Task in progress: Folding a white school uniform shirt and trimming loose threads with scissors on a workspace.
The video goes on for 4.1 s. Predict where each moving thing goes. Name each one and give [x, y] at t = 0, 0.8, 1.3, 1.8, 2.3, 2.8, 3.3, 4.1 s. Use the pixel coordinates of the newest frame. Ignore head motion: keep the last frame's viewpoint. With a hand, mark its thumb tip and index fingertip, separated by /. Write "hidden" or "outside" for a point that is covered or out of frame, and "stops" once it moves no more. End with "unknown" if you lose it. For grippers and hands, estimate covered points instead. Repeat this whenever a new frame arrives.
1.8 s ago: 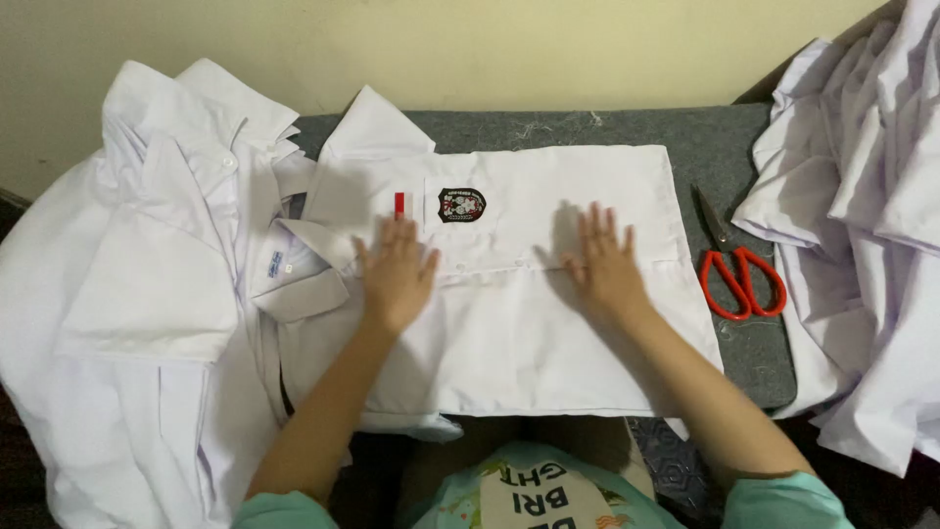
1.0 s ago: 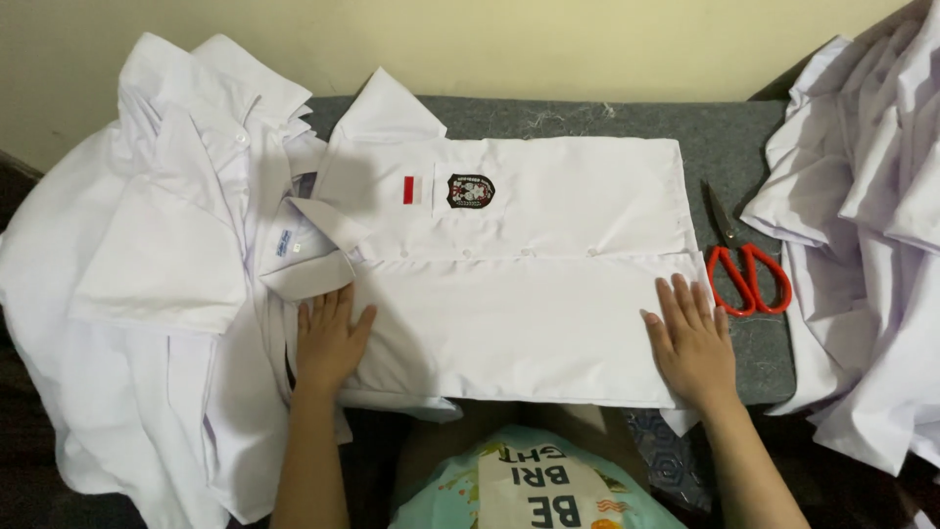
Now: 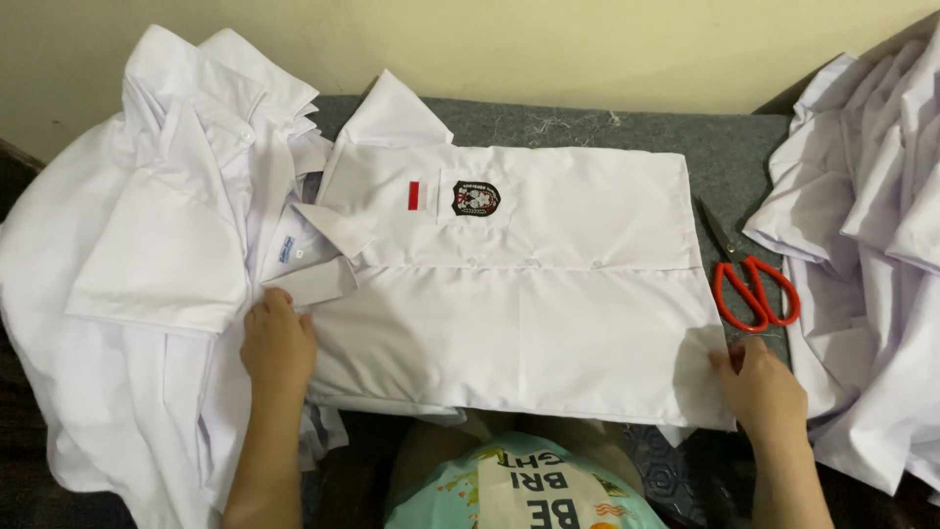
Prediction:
left hand: [307, 316]/[289, 304] [473, 218]/[469, 192] [397, 123]/[359, 108] [412, 69]/[389, 88] [404, 87]/[397, 66] [374, 105]/[356, 135] [371, 99]/[356, 119] [400, 126]/[391, 100]
right hand: [717, 353]/[735, 360] [502, 230]/[502, 225] [662, 147]/[686, 142] [668, 156]/[684, 169] [678, 148]/[692, 135] [676, 150]/[680, 141] [681, 149]/[683, 143] [676, 157]/[698, 150]

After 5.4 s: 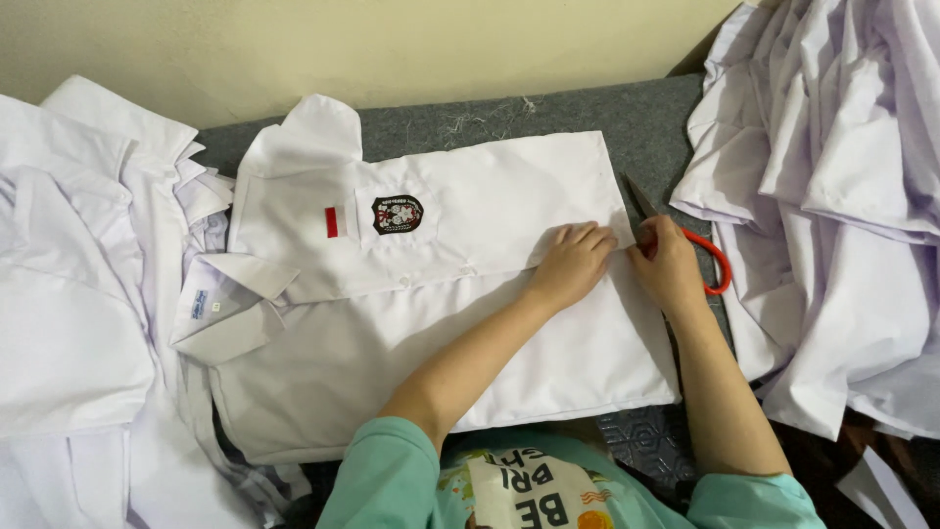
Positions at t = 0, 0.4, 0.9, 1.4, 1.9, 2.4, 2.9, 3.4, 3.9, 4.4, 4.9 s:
white uniform shirt with badge: [436, 281] [436, 279] [432, 283] [432, 283] [430, 287] [439, 306] [441, 303] [454, 302] [450, 310] stops
left hand: [605, 261]/[615, 245] [560, 269]/[573, 248] [334, 330]/[302, 296] [240, 433]/[209, 420] [205, 415]/[211, 397] [236, 439]/[249, 430] [220, 434]/[215, 440] [276, 207]/[247, 205] [248, 193]/[238, 198] [299, 193]/[265, 172] [303, 193]/[264, 172]
right hand: [632, 251]/[643, 231] [631, 253]/[628, 246] [540, 330]/[543, 289] [667, 370]/[687, 367] [671, 337]/[668, 350] [671, 362]/[700, 395] [669, 380]/[686, 396] [422, 226]/[421, 219] [346, 136]/[348, 125] [296, 171]/[288, 161] [348, 115]/[354, 114]

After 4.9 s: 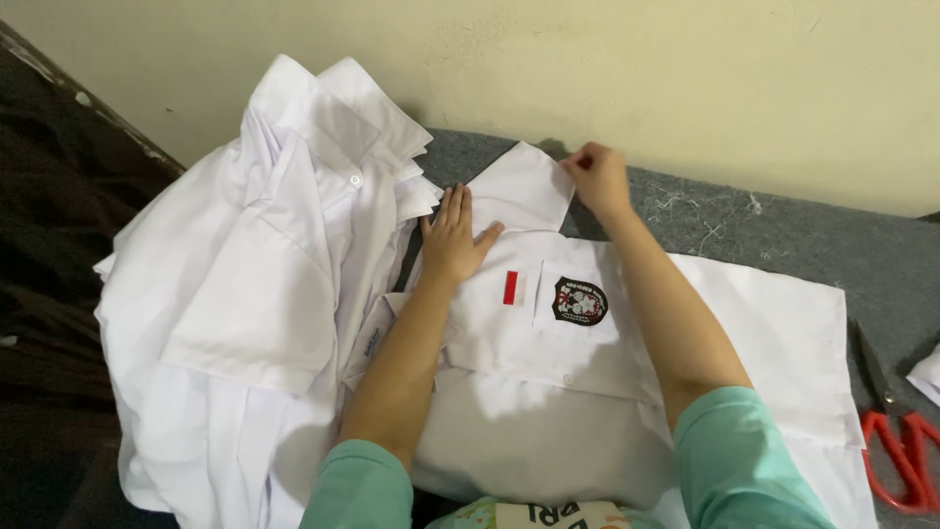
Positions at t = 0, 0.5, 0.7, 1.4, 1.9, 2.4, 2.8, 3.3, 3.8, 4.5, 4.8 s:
white uniform shirt with badge: [587, 385] [588, 384] [589, 387] [609, 397] stops
red-handled scissors: [893, 419] [893, 419] [893, 419] [893, 419] [893, 419] [893, 419] [889, 411] [899, 445] [869, 423] [708, 389] [703, 385]
left hand: [501, 227]/[467, 193] [510, 241]/[501, 207] [513, 239]/[506, 208] [547, 310]/[534, 265] [560, 494]/[552, 428] [581, 456]/[585, 443] [605, 359]/[615, 349] [620, 356]/[613, 359] [614, 351]/[613, 356] [614, 356]/[614, 351] [619, 359]/[619, 354]
right hand: [565, 162]/[570, 163] [488, 174]/[485, 159] [484, 164]/[482, 163] [658, 281]/[662, 259] [742, 397]/[772, 364] [828, 467]/[844, 433] [884, 441]/[929, 427] [893, 472]/[931, 479] [853, 473]/[900, 440] [720, 437]/[747, 404] [710, 432]/[740, 399]

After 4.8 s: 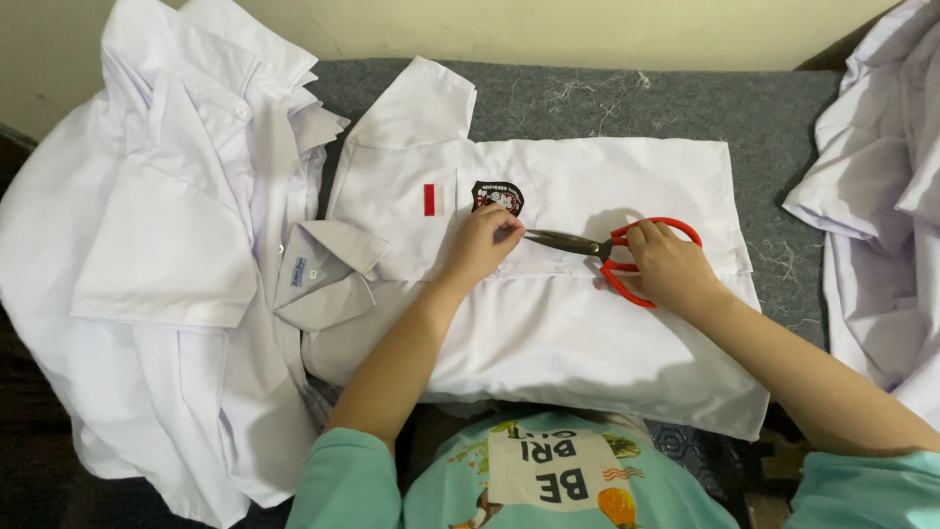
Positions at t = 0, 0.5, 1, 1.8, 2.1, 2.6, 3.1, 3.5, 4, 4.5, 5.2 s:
red-handled scissors: [608, 250] [604, 248] [602, 250] [637, 227] [630, 191] [556, 180] [547, 189] stops
left hand: [521, 234]/[520, 230] [522, 235]/[520, 230] [522, 233]/[521, 229] [507, 152]/[503, 151] [498, 100]/[496, 102] [457, 176]/[462, 163] [459, 173]/[460, 169] [459, 168]/[459, 164] [455, 172]/[457, 166] [459, 179]/[460, 169] [457, 155]/[454, 153]
right hand: [612, 283]/[633, 248] [621, 277]/[631, 247] [620, 276]/[631, 249] [631, 257]/[650, 236] [613, 216]/[625, 213] [557, 211]/[572, 187] [549, 223]/[571, 185] stops

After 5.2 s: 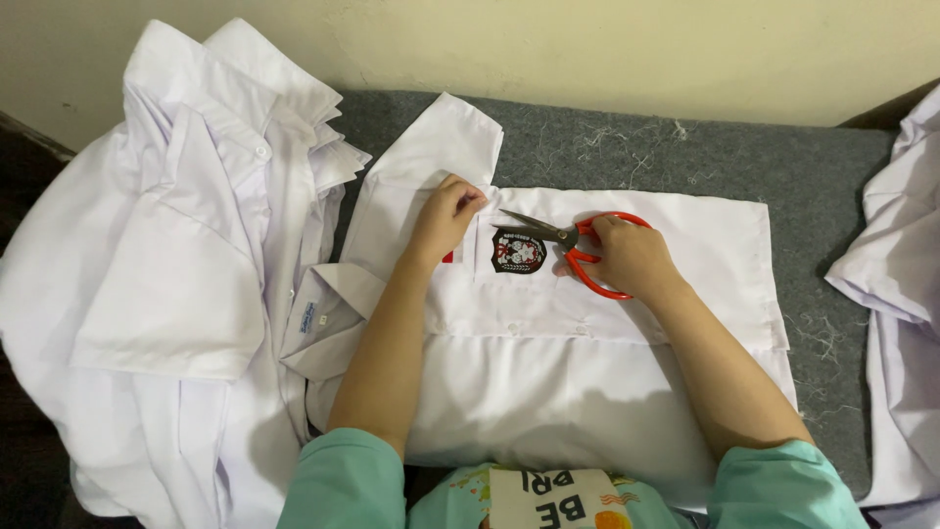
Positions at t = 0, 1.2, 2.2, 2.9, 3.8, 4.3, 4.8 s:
red-handled scissors: [573, 238] [833, 336] [836, 344] [836, 344] [836, 344] [829, 336] [920, 397]
left hand: [484, 201]/[482, 198] [592, 226]/[596, 198] [384, 311]/[374, 296] [399, 328]/[398, 320] [762, 344]/[768, 330] [774, 334]/[773, 328] [768, 340]/[767, 331]
right hand: [573, 273]/[596, 244] [810, 346]/[865, 358] [826, 305]/[822, 303] [802, 352]/[799, 339] [792, 349]/[796, 341] [813, 370]/[874, 361] [920, 415]/[864, 404]

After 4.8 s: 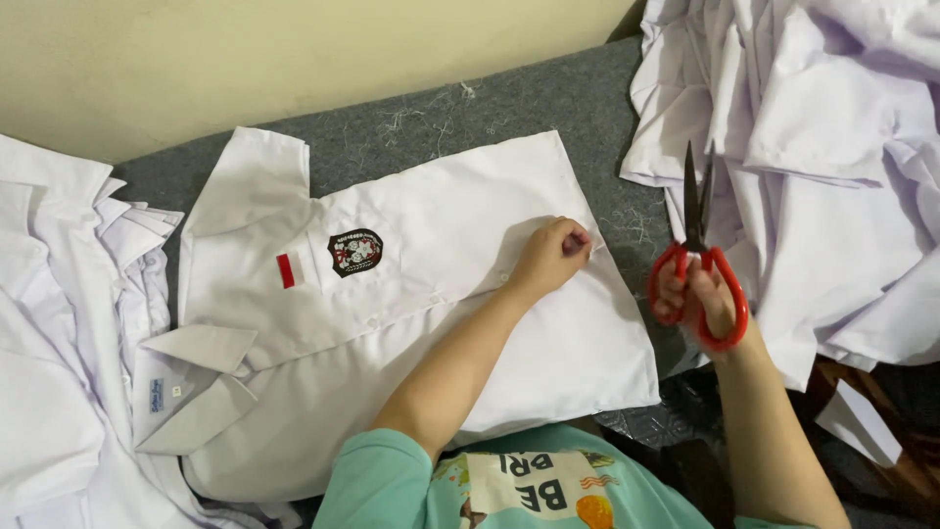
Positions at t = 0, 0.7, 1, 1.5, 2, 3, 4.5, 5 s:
white uniform shirt with badge: [407, 313] [407, 313] [407, 313] [407, 313] [407, 313] [407, 313] [407, 311] [380, 488]
red-handled scissors: [696, 251] [639, 323] [634, 316] [636, 318] [683, 288] [664, 259] [624, 329] [624, 329]
left hand: [590, 250]/[586, 242] [592, 248]/[590, 243] [592, 249]/[590, 243] [594, 250]/[591, 245] [591, 232]/[587, 229] [562, 222]/[569, 204] [216, 526]/[233, 497] outside
right hand: [697, 266]/[669, 273] [690, 295]/[614, 361] [679, 291]/[613, 351] [672, 290]/[628, 353] [685, 292]/[658, 335] [643, 275]/[688, 267] [656, 378]/[670, 346] unknown

